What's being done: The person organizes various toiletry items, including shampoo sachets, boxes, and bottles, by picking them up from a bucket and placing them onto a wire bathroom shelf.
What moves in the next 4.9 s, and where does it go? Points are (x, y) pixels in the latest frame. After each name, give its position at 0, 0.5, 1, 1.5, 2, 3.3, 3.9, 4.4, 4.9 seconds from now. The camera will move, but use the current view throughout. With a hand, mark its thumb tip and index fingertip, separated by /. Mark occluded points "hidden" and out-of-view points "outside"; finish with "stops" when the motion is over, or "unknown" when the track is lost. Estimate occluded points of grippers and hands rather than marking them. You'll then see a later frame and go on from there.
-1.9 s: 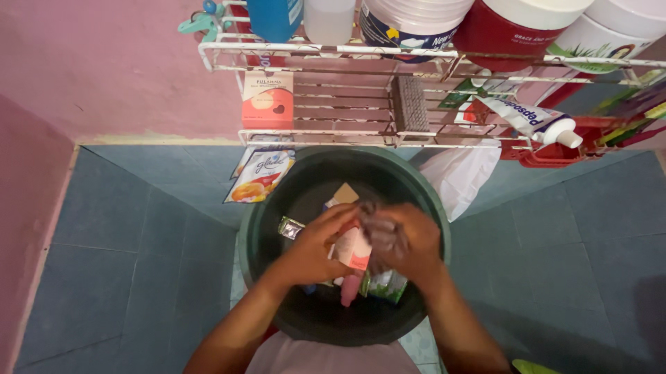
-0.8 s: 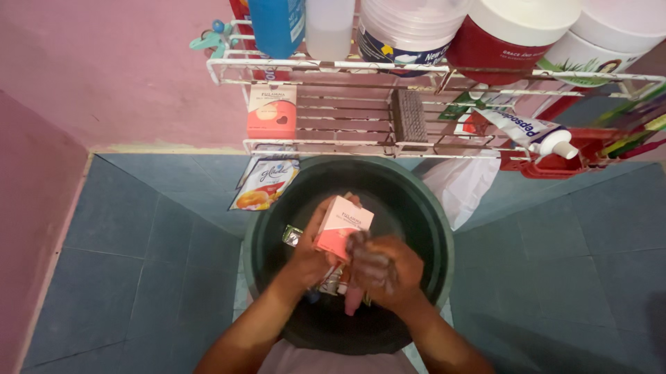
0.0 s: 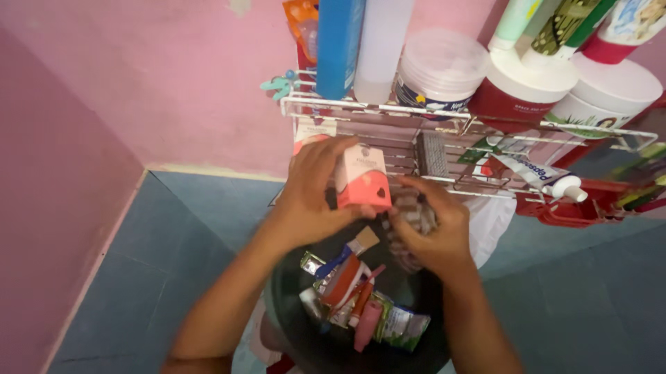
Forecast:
pink and coral soap box: (363, 179) (358, 146) (356, 146) (354, 148) (353, 146) (369, 158) stops
brown striped cloth: (410, 222) (404, 174) (405, 178) (404, 180) (406, 184) (418, 271) (418, 283) (432, 269) (407, 268)
left hand: (374, 218)/(354, 140) (365, 158)/(340, 140) (355, 162)/(346, 125) (353, 161)/(346, 140) (353, 166)/(350, 124) (357, 287)/(358, 278) (375, 284)/(375, 280) (379, 259)/(389, 246) (386, 277)/(394, 266)
right hand: (393, 210)/(402, 180) (385, 163)/(406, 133) (390, 170)/(410, 140) (389, 171)/(403, 145) (389, 176)/(399, 153) (412, 255)/(418, 239) (410, 269)/(417, 255) (439, 257)/(451, 244) (406, 263)/(418, 243)

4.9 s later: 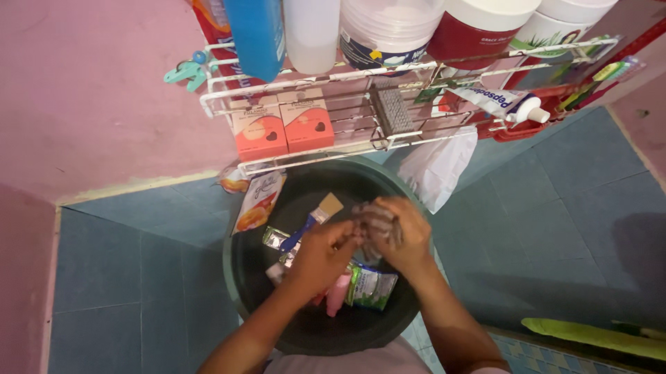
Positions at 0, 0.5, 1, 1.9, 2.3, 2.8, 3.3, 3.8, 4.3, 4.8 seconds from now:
brown striped cloth: (376, 225) (377, 225) (386, 219) (410, 233) (424, 227) (429, 231) (428, 231) (424, 230) (419, 231) (414, 232)
pink toothbrush with head cover: (355, 239) (352, 246) (362, 236) (377, 202) (465, 175) (463, 118) (447, 121) (442, 128) hidden hidden
left hand: (357, 239)/(362, 225) (355, 233)/(362, 227) (363, 236)/(371, 228) (372, 207)/(390, 188) (460, 170)/(502, 163) (465, 116)/(480, 104) (455, 118)/(468, 105) (448, 115)/(488, 107) (419, 116)/(452, 101) (441, 94)/(444, 90)
right hand: (373, 220)/(381, 199) (367, 225)/(378, 206) (379, 208)/(390, 192) (400, 224)/(410, 207) (412, 217)/(423, 205) (419, 220)/(431, 205) (417, 220)/(428, 205) (413, 219)/(424, 205) (408, 221)/(417, 205) (403, 221)/(412, 205)

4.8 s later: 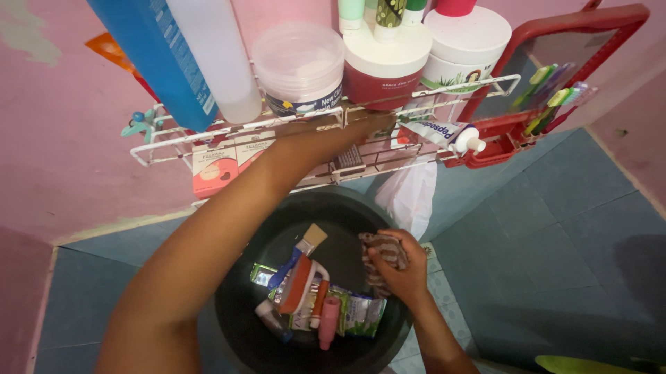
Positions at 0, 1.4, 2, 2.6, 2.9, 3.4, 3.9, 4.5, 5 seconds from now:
brown striped cloth: (383, 260) (381, 258) (386, 257) (371, 259) (358, 269) stops
left hand: (372, 131)/(383, 126) (363, 131)/(375, 120) (331, 172)/(356, 155) (294, 272)/(296, 261) (314, 296)/(302, 278) (317, 306)/(296, 262) (294, 264)/(294, 257) (288, 268)/(290, 264) (279, 273)/(280, 261)
right hand: (372, 250)/(380, 234) (370, 249)/(378, 232) (376, 249)/(383, 231) (361, 253)/(366, 238) (347, 261)/(350, 245) (349, 261)/(352, 247) (353, 255)/(358, 240) (350, 257)/(353, 242) (348, 256)/(352, 241)

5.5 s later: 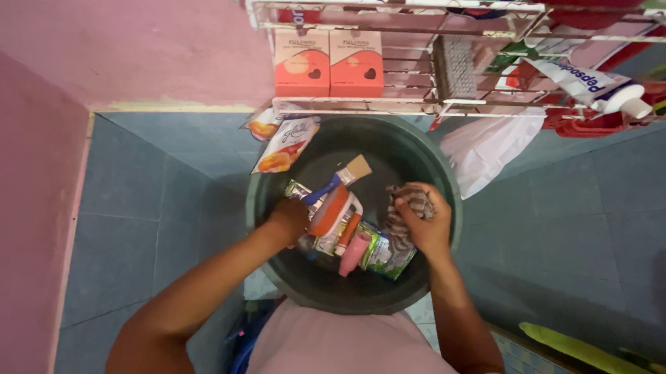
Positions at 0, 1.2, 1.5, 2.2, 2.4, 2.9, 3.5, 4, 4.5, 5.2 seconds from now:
brown striped cloth: (408, 212) (381, 213) (373, 221) (355, 232) (382, 203) (389, 195) (404, 191) (390, 201) (403, 234) (424, 218)
clear bottle with blue cap: (304, 244) (360, 200) (353, 202) (354, 197) (355, 210) (368, 198) (369, 197) (358, 196) (367, 187) outside
left hand: (286, 240)/(295, 226) (349, 219)/(353, 186) (355, 233)/(353, 185) (351, 236)/(344, 178) (359, 235)/(353, 183) (358, 232)/(361, 188) (360, 227)/(359, 185) (352, 230)/(348, 188) (364, 216)/(357, 157) unknown
right hand: (398, 201)/(406, 187) (370, 207)/(375, 193) (360, 226)/(369, 203) (350, 236)/(347, 218) (372, 196)/(383, 175) (379, 200)/(387, 173) (392, 184)/(402, 162) (377, 201)/(380, 176) (391, 228)/(398, 205) (409, 208)/(424, 187)

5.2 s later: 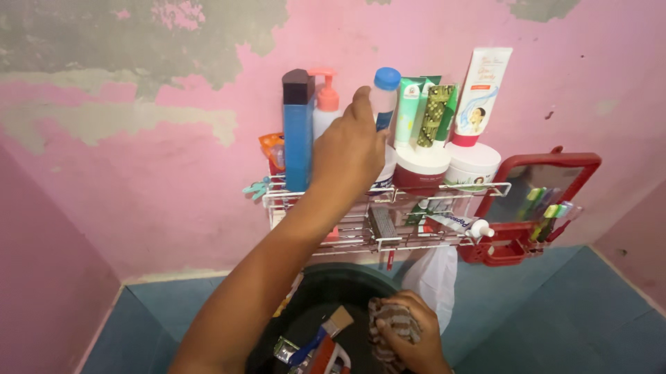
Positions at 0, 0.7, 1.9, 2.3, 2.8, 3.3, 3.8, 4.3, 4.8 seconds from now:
brown striped cloth: (392, 328) (391, 336) (397, 332) (404, 309) (391, 348) (402, 346) (375, 329) (355, 345) (353, 365)
clear bottle with blue cap: (383, 104) (378, 103) (376, 119) stops
small pink bottle: (341, 367) (341, 367) (341, 367) (341, 367) (344, 368) (346, 369) (345, 345) (337, 336) (338, 335)
left hand: (387, 134)/(366, 88) (375, 131)/(359, 87) (381, 254)/(370, 226) (328, 298)/(324, 290) outside outside/(333, 373) (338, 361)/(349, 338) (326, 338)/(340, 331) (322, 339)/(340, 334)
right hand: (380, 322)/(385, 303) (380, 332)/(379, 312) (392, 331)/(391, 310) (397, 303)/(400, 289) (385, 347)/(386, 329) (396, 343)/(397, 326) (370, 336)/(373, 311) (349, 351)/(351, 326) (349, 370)/(344, 348)

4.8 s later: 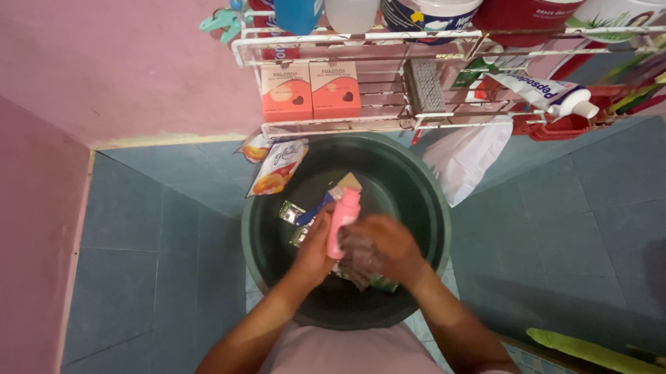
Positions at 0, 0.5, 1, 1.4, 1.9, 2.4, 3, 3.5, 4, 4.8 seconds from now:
brown striped cloth: (359, 255) (345, 264) (357, 251) (390, 232) (423, 255) stops
small pink bottle: (343, 222) (332, 215) (343, 202) (355, 199) (447, 188) outside outside outside outside outside
left hand: (323, 215)/(342, 208) (315, 206)/(343, 208) (318, 198)/(350, 202) (344, 195)/(353, 180) (436, 208)/(429, 169) (609, 99)/(609, 53) (572, 100)/(579, 73) (543, 106)/(543, 90) (521, 106)/(524, 91) (441, 128)/(442, 116)
right hand: (352, 252)/(349, 234) (340, 269)/(335, 249) (347, 253)/(352, 228) (385, 235)/(386, 213) (414, 209)/(443, 186) (593, 108)/outside outside outside outside (655, 78)/outside

